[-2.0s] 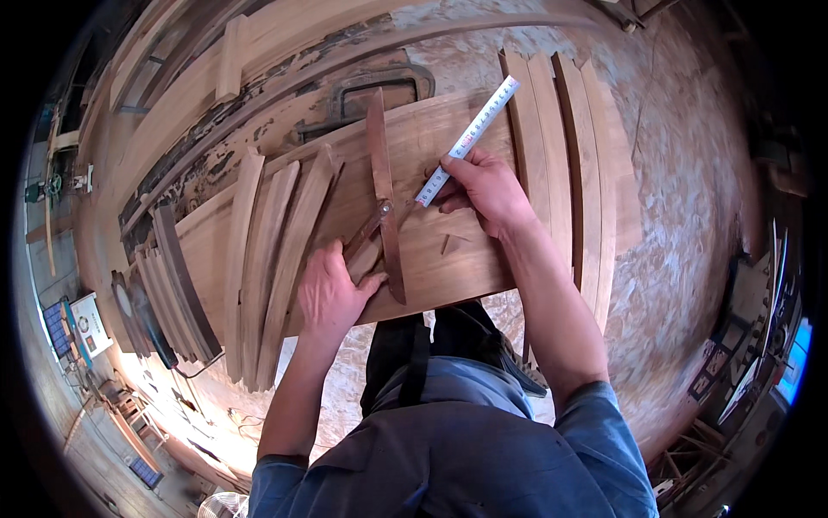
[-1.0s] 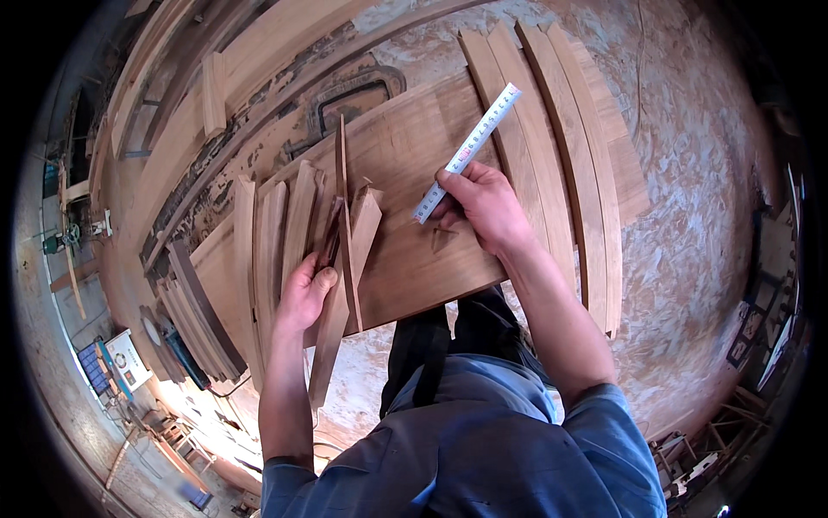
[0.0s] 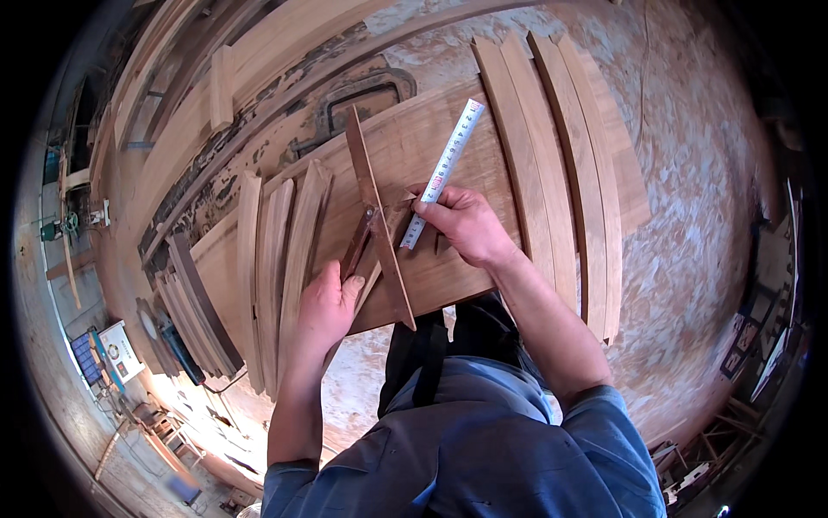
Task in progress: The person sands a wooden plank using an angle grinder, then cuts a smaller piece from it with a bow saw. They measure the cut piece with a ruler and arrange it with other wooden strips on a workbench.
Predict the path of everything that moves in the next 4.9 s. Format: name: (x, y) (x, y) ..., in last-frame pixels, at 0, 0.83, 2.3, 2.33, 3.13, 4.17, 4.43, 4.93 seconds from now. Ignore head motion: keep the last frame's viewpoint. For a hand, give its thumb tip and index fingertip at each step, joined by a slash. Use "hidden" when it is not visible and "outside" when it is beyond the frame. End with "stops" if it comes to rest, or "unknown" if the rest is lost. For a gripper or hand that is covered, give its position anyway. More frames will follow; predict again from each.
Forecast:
white measuring ruler: (442, 172) (437, 173) (486, 184) (487, 184) (498, 185) (499, 196) (494, 195) (490, 188)
wooden bevel gauge: (373, 215) (381, 212) (394, 204) (393, 204) (367, 212) (357, 213) (372, 213) (382, 211)
mitred wooden strip: (352, 298) (361, 289) (372, 286) (372, 287) (352, 289) (338, 292) (350, 287) (359, 289)
left hand: (359, 277)/(341, 273) (381, 292)/(348, 263) (380, 282)/(358, 268) (379, 282)/(357, 268) (372, 282)/(342, 271) (358, 287)/(331, 271) (365, 282)/(338, 273) (368, 284)/(341, 272)
right hand: (418, 208)/(408, 202) (418, 206)/(409, 205) (468, 193)/(461, 200) (468, 194)/(461, 201) (467, 196)/(465, 210) (468, 208)/(465, 222) (465, 205)/(462, 219) (467, 199)/(462, 211)

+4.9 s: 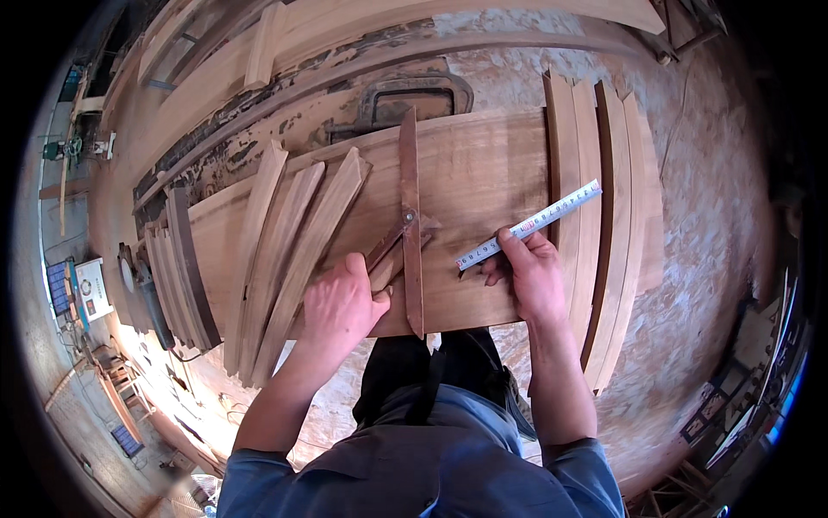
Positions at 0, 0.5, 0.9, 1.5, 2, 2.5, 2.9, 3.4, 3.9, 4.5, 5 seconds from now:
white measuring ruler: (530, 225) (522, 211) (508, 202) (507, 200) (517, 192) (509, 191) (503, 192) (492, 195) stops
wooden bevel gauge: (410, 219) (418, 221) (421, 222) (408, 223) (259, 228) (235, 224) (240, 229) (218, 226) (216, 236) (209, 239) (209, 239)
mitred wooden strip: (362, 291) (372, 293) (377, 293) (364, 311) (358, 315) (358, 315) (358, 315) (358, 315) (358, 315) (358, 316) (369, 309)
left hand: (377, 290)/(353, 272) (381, 292)/(360, 266) (388, 293)/(365, 262) (377, 284)/(354, 273) (267, 281)/(258, 282) (251, 274)/(249, 273) (252, 280)/(253, 278) (229, 271)/(232, 276) (215, 268)/(217, 266) (227, 291)/(221, 279) (309, 302)/(285, 272)
right hand: (504, 230)/(495, 241) (502, 216)/(495, 228) (489, 211)/(475, 223) (493, 208)/(479, 216) (509, 200)/(503, 210) (507, 205)/(504, 213) (506, 214)/(520, 210) (448, 274)/(459, 269) (379, 308)/(385, 272) (380, 299)/(386, 276) (381, 297)/(383, 288)

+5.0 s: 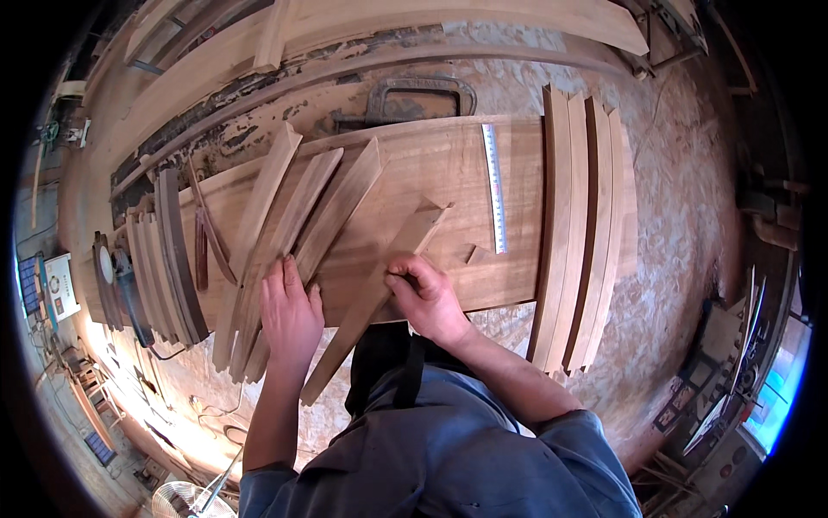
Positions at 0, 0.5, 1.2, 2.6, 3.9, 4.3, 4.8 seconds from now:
mitred wooden strip: (371, 295) (373, 293) (370, 293) (383, 285) (388, 278) (387, 276) (380, 275)
mitred wooden strip: (308, 255) (306, 257) (330, 269) (362, 270) (369, 264) stops
mitred wooden strip: (274, 255) (274, 255) (278, 260) (317, 259) stops
left hand: (312, 288)/(289, 257) (314, 278)/(295, 253) (333, 288)/(316, 265) (355, 289)/(346, 263) (363, 288)/(351, 259) (362, 283)/(354, 256) (379, 307)/(361, 260)
right hand: (391, 281)/(394, 271) (393, 280)/(393, 267) (398, 260)/(397, 247) (406, 266)/(407, 239) (412, 264)/(415, 236) (405, 262)/(415, 231) (400, 259)/(416, 219)

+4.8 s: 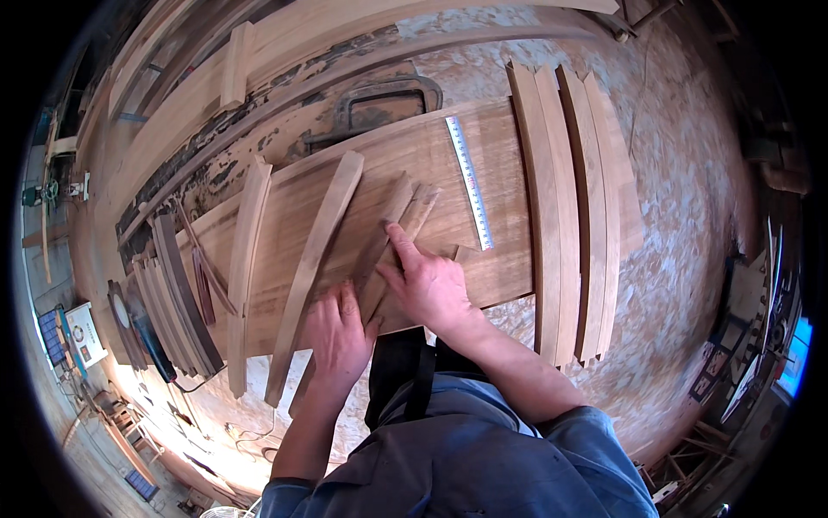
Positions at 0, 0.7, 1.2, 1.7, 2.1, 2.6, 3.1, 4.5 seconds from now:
mitred wooden strip: (373, 287) (360, 317) (353, 331) (356, 327) (370, 308) (363, 306) (361, 304) (366, 314)
mitred wooden strip: (354, 282) (348, 306) (339, 318) (340, 315) (353, 296) (346, 294) (344, 292) (349, 303)
left hand: (375, 319)/(347, 277) (325, 396)/(300, 388) (310, 400)/(305, 389) (313, 399)/(304, 389) (299, 412)/(293, 402) (283, 415)/(285, 409) (281, 414)/(284, 410) (287, 416)/(294, 414)
right hand: (384, 270)/(393, 227) (405, 295)/(360, 264) (407, 282)/(356, 256) (402, 287)/(351, 263) (381, 301)/(345, 280) (354, 306)/(343, 298) (351, 307)/(343, 300) (363, 319)/(342, 305)

